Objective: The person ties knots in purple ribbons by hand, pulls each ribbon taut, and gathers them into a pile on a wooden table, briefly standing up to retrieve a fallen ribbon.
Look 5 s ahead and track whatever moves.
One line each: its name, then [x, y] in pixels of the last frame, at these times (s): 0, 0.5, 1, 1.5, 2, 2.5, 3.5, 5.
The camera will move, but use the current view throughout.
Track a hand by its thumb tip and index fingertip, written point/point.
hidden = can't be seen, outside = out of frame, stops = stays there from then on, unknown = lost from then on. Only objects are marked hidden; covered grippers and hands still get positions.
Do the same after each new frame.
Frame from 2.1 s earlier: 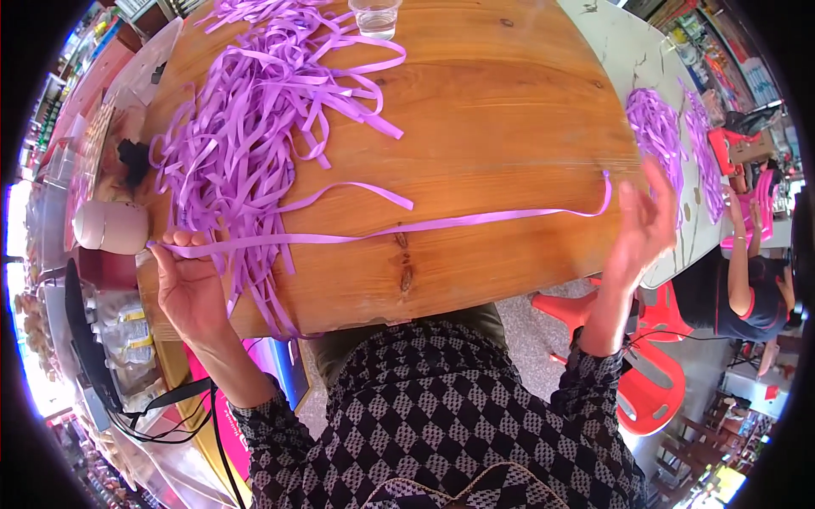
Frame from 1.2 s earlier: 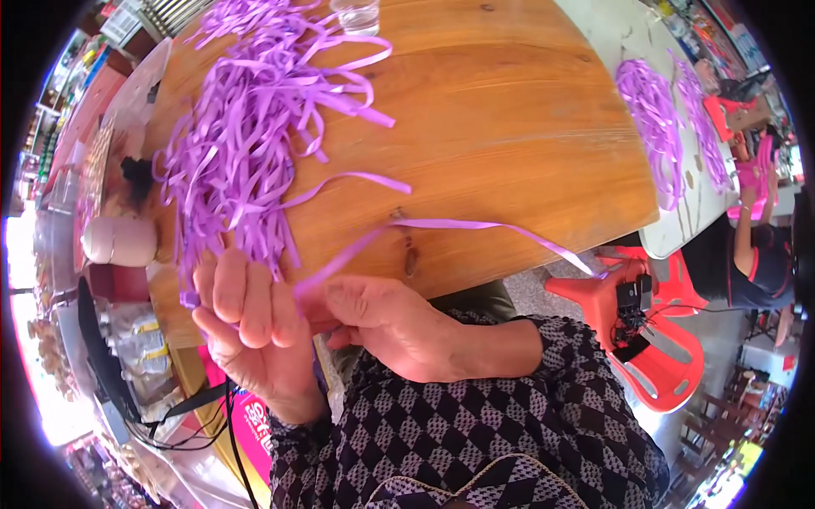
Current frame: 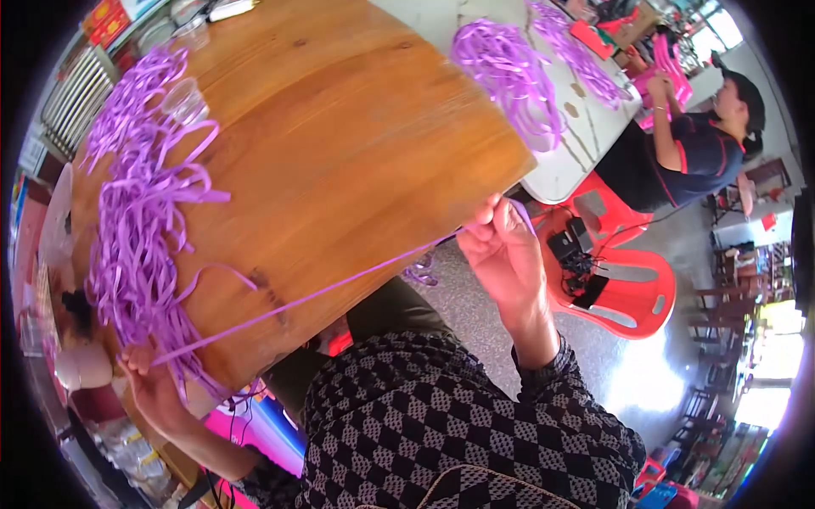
purple ribbon: [337, 285] [378, 254] [346, 324] [307, 317] [313, 329] [316, 334] [305, 326] [302, 326]
left hand: [121, 359]/[126, 363] [117, 357]/[122, 361] [224, 332]/[220, 324] [302, 329]/[294, 321] [308, 341]/[304, 333] [308, 342]/[303, 334] [309, 335]/[299, 322] [306, 334]/[297, 320]
right hand: [510, 202]/[495, 201] [538, 172]/[529, 167] [404, 235]/[398, 236] [323, 318]/[317, 306] [327, 329]/[325, 321] [331, 335]/[331, 326] [316, 331]/[316, 319] [311, 331]/[316, 321]

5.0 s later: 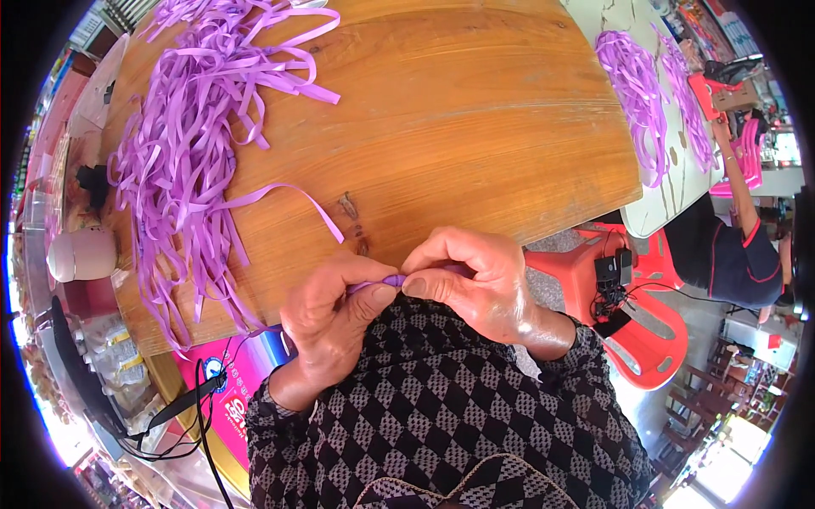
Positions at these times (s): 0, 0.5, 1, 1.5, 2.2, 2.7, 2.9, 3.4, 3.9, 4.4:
purple ribbon: [393, 281] [407, 297] [406, 277] [410, 294] [407, 296] [422, 322] [421, 313] [422, 319] [424, 302] [477, 296]
left hand: [397, 291]/[389, 272] [408, 300]/[399, 284] [403, 289]/[395, 273] [411, 297]/[396, 284] [388, 291]/[392, 279] [407, 316]/[406, 309] [408, 307]/[410, 302] [413, 312]/[411, 304] [410, 294]/[416, 292] [395, 323]/[402, 326]
right hand: [404, 290]/[411, 279] [409, 305]/[416, 292] [416, 283]/[425, 265] [415, 293]/[428, 280] [411, 309]/[420, 271] [436, 333]/[411, 308] [436, 318]/[414, 300] [421, 342]/[414, 303] [424, 324]/[413, 287] [535, 276]/[514, 250]

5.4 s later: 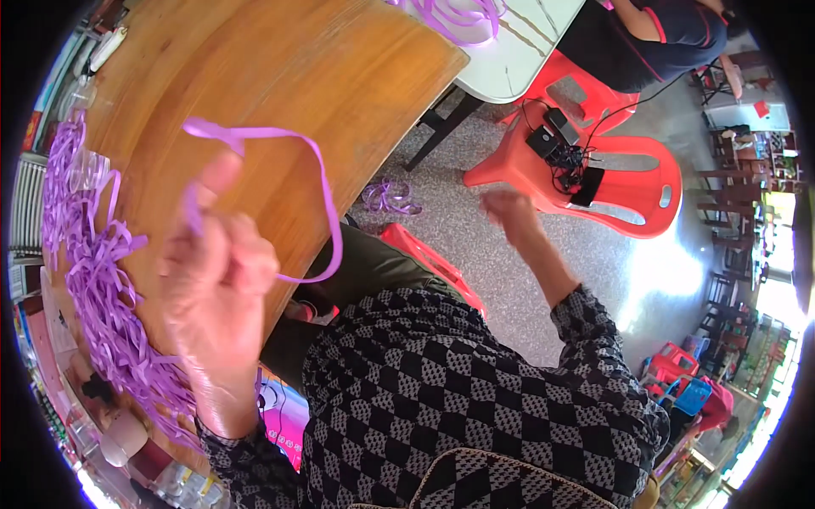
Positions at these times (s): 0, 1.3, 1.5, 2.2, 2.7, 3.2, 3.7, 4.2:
purple ribbon: [306, 143] [301, 188] [296, 179] [270, 209] [397, 230] [357, 214] [368, 186] hidden
small bunch of purple ribbon loops: [388, 197] [388, 197] [388, 197] [388, 197] [388, 197] [388, 197] [395, 200] [406, 217]
red plastic stool: [427, 257] [375, 274] [388, 272] [372, 326] [390, 339] stops
left hand: [174, 211]/[195, 154] [236, 192]/[253, 197] [228, 211]/[241, 215] [331, 311]/[341, 317] [380, 227]/[384, 238] [355, 195]/[353, 195] [389, 209]/[389, 199] [399, 232]/[397, 233]
right hand: [492, 204]/[485, 204] [474, 300]/[477, 295] [474, 317]/[481, 310] [470, 385]/[475, 379] [488, 284]/[490, 276] [501, 297]/[507, 288] [499, 294]/[504, 281] [497, 288]/[501, 279]

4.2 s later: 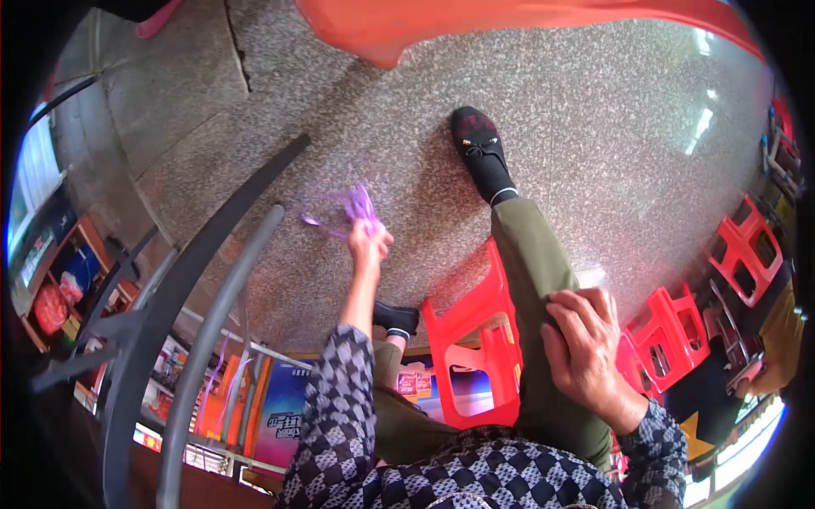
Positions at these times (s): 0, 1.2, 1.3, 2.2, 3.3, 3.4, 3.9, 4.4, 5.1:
small bunch of purple ribbon loops: [357, 207] [428, 490] [407, 490] outside outside outside outside outside outside
red plastic stool: [474, 341] [476, 324] [473, 329] [387, 375] stops
left hand: [372, 229]/[370, 232] [409, 494]/[419, 488] [401, 498]/[413, 495] outside outside outside outside outside outside
right hand: [549, 332]/[551, 310] [458, 388]/[461, 378] [468, 391]/[472, 380] [358, 455]/[353, 448] outside outside outside outside outside

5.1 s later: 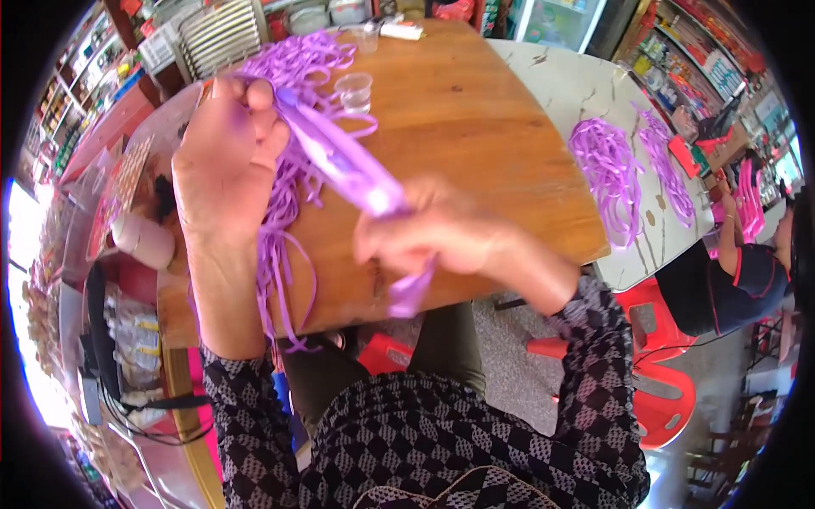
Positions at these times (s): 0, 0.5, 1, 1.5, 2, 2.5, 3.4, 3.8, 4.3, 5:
small bunch of purple ribbon loops: [354, 172] [468, 143] [467, 167] [489, 160] [493, 157] [481, 151] [447, 155] [438, 151] [269, 94] [199, 188]
large pile of purple ribbons: [287, 191] [287, 191] [287, 191] [287, 191] [279, 177] [280, 186] [296, 196] [291, 184] [319, 197] [288, 200]
left hand: [226, 94]/[251, 89] [351, 395]/[351, 382] [269, 379]/[271, 353] [344, 147]/[339, 134] [292, 121]/[250, 106] [292, 165]/[279, 145] [226, 161]/[222, 167] [302, 149]/[270, 133] [363, 174]/[328, 150] [347, 261]/[330, 216]
right hand: [374, 249]/[361, 248] [460, 122]/[461, 131] [459, 148]/[466, 155] [501, 151]/[500, 152] [502, 145]/[496, 142] [492, 140]/[485, 136] [460, 138]/[460, 139] [455, 132]/[452, 131] [264, 63]/[268, 67] [248, 136]/[251, 132]

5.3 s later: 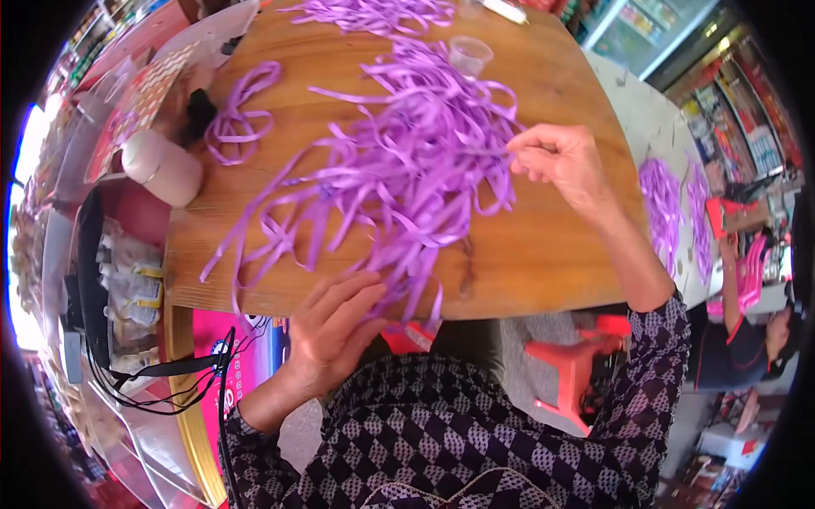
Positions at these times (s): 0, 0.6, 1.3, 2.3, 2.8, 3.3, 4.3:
purple ribbon: hidden [440, 304] [513, 191] [515, 211] [520, 204] [564, 244] [501, 262]
left hand: [377, 316]/[378, 283] [403, 242]/[419, 216] [400, 180]/[406, 134] [312, 199]/[330, 191] [262, 175]/[274, 146] [532, 269]/[546, 231] [501, 245]/[500, 263]
right hand: [515, 154]/[505, 150] [440, 262]/[454, 253] [534, 191]/[527, 190] [642, 231]/[641, 239] [609, 249]/[606, 226] [615, 246]/[595, 233] [509, 276]/[519, 274]

